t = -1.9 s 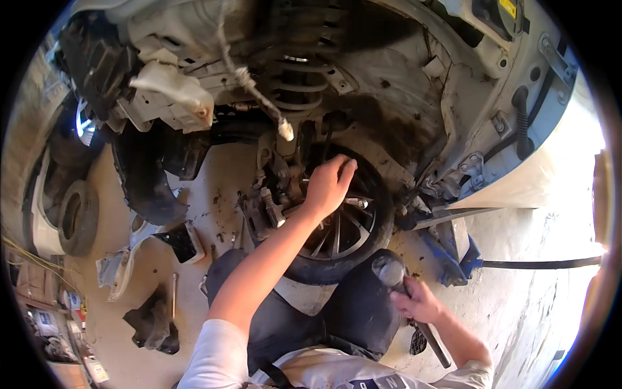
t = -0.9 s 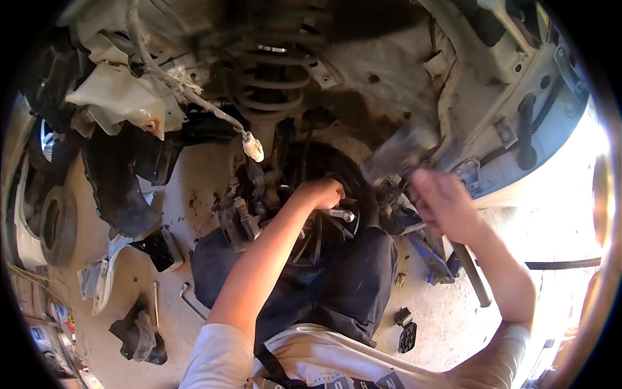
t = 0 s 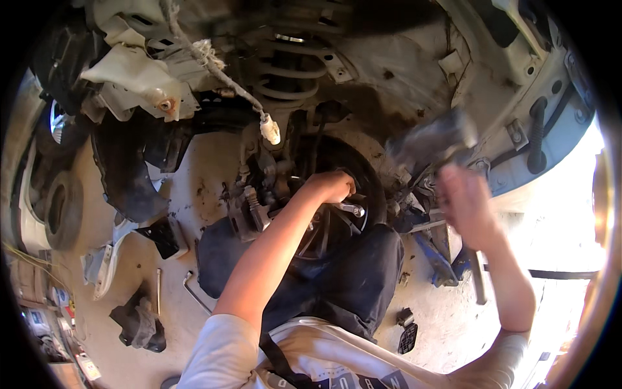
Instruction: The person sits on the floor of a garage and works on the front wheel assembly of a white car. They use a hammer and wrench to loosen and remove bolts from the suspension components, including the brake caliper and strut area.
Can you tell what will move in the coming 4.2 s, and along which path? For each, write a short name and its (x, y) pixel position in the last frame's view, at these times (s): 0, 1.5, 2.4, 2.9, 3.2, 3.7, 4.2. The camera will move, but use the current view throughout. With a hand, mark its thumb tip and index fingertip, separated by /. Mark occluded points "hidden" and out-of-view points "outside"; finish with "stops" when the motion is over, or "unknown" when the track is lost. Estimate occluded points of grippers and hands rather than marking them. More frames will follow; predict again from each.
steel club hammer: (452, 180) (436, 235) (391, 251) (398, 220) (483, 203) (427, 234) (376, 245)
left hand: (347, 188)/(351, 191) (350, 177)/(349, 184) (354, 177)/(344, 184) (355, 184)/(350, 185) (343, 188)/(340, 189) (354, 172)/(355, 182) (370, 207)/(353, 216)
right hand: (445, 164)/(445, 199) (432, 231)/(426, 245) (387, 254)/(389, 261) (393, 226)/(402, 230) (495, 206)/(463, 217) (423, 230)/(417, 242) (372, 247)/(379, 253)

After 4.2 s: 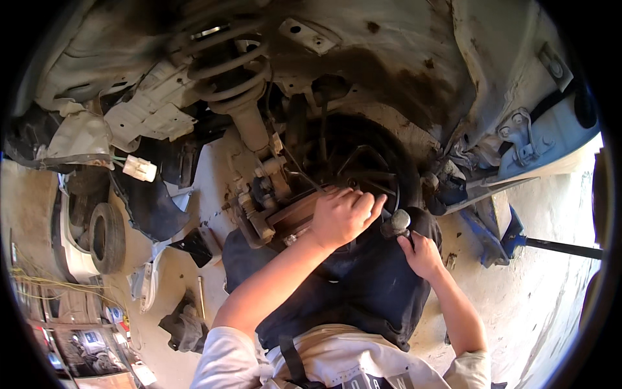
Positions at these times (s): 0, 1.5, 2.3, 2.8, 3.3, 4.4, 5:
steel club hammer: (405, 235) (409, 232) (410, 230) (409, 229) (410, 230) (411, 230) (426, 199)
shiny silver wrench: (335, 199) (319, 110) (306, 108) (291, 101) (299, 101) (331, 154) (326, 163)
left hand: (381, 198)/(359, 212) (349, 99)/(334, 107) (339, 93)/(319, 109) (321, 89)/(313, 103) (321, 84)/(308, 113) (361, 149)/(335, 156) (346, 164)/(336, 167)
right hand: (400, 238)/(411, 244) (405, 229)/(407, 248) (408, 226)/(409, 245) (409, 225)/(409, 245) (407, 226)/(408, 244) (409, 226)/(408, 244) (421, 197)/(425, 218)

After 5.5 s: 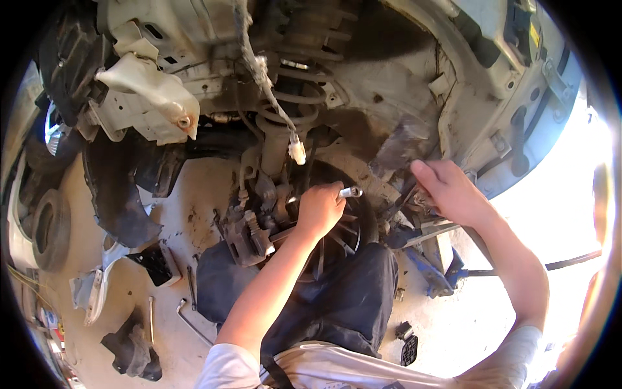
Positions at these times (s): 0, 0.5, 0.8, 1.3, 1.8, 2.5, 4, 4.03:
steel club hammer: (428, 180) (438, 184) (410, 193) (432, 171) (410, 156) (409, 180) (453, 125) (455, 121)
shiny silver wrench: (330, 194) (329, 195) (331, 198) (339, 198) (331, 199) (337, 202) (337, 210) (337, 211)
left hand: (340, 197)/(336, 197) (338, 198)/(334, 196) (342, 199)/(339, 198) (350, 198)/(346, 198) (338, 197)/(334, 199) (343, 201)/(339, 204) (336, 209)/(335, 209) (337, 209)/(336, 209)
right hand: (416, 160)/(434, 192) (431, 167)/(443, 195) (412, 164)/(424, 184) (414, 159)/(435, 193) (395, 146)/(424, 177) (402, 154)/(421, 184) (440, 127)/(449, 161) (437, 133)/(447, 166)

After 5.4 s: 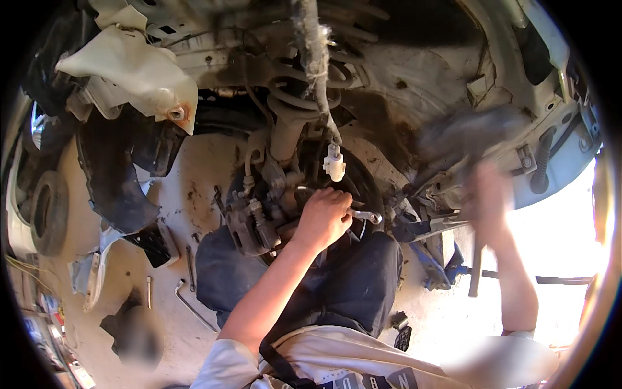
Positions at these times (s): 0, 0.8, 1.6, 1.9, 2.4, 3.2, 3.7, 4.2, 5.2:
steel club hammer: (478, 175) (473, 181) (372, 255) (362, 255) (356, 246) (338, 230) (367, 252) stops
shiny silver wrench: (348, 211) (341, 219) (343, 218) (340, 216) (341, 222) (349, 216) (345, 222) (346, 208) (327, 145)
left hand: (345, 212)/(340, 210) (342, 220)/(335, 214) (360, 223)/(337, 220) (354, 210)/(335, 215) (365, 231)/(335, 220) (371, 226)/(342, 215) (327, 223)/(336, 200) (273, 190)/(273, 168) (272, 187)/(272, 167)
right hand: (464, 172)/(459, 195) (462, 182)/(459, 208) (375, 258)/(377, 268) (368, 256)/(370, 266) (361, 248)/(363, 253) (335, 237)/(340, 222) (345, 229)/(353, 207) (345, 209)/(346, 206) (331, 124)/(323, 147)

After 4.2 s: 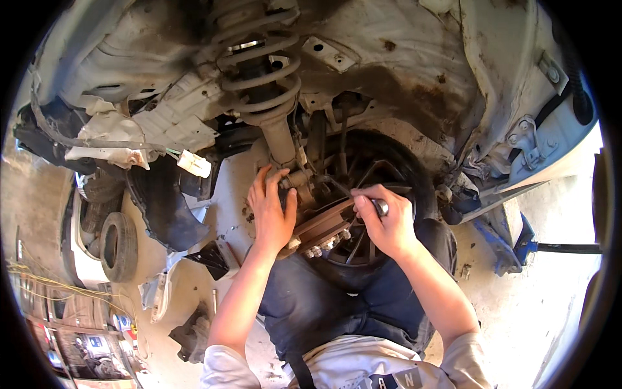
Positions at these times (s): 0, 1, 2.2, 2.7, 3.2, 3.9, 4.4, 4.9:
shiny silver wrench: (358, 197) (324, 136) (353, 167) (340, 166) (318, 184) (356, 165) (353, 168) (304, 182)
left hand: (291, 192)/(284, 172) (289, 190)/(284, 171) (299, 172)/(262, 149) (298, 170)/(258, 148) (225, 278)/(222, 275) (275, 288)/(267, 284) (292, 251)/(291, 248) (294, 248)/(296, 250)
right hand: (356, 199)/(358, 195) (317, 114)/(324, 138) (357, 126)/(364, 165) (356, 128)/(363, 167) (396, 118)/(402, 144) (431, 107)/(417, 112) (433, 116)/(419, 122) (406, 134)/(376, 145)

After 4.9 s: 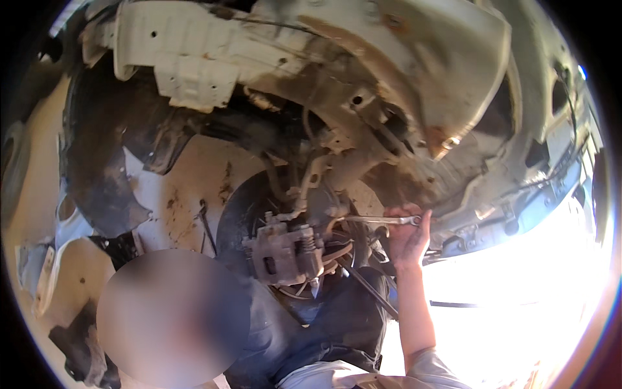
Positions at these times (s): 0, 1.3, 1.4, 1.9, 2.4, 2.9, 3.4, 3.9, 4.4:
shiny silver wrench: (381, 220) (418, 231) (418, 231) (400, 223) (386, 217) stops
long dark ring wrench: (209, 233) (330, 309) (393, 313) (466, 250) (449, 184) (416, 155) (428, 163) (430, 160) (450, 196)
left hand: (207, 264)/(207, 267) (224, 358)/(220, 347) (303, 333)/(303, 328) (424, 259)/(430, 227) (394, 225)/(378, 218) (398, 227)/(380, 221) (393, 223)/(383, 208) stops
right hand: (433, 212)/(407, 209) (455, 253)/(431, 221) (475, 276)/(455, 241) (525, 272)/(516, 250) (527, 186)/(494, 191) (492, 123)/(453, 137) (499, 142)/(472, 142) (516, 152)/(474, 138) (531, 202)/(514, 185)

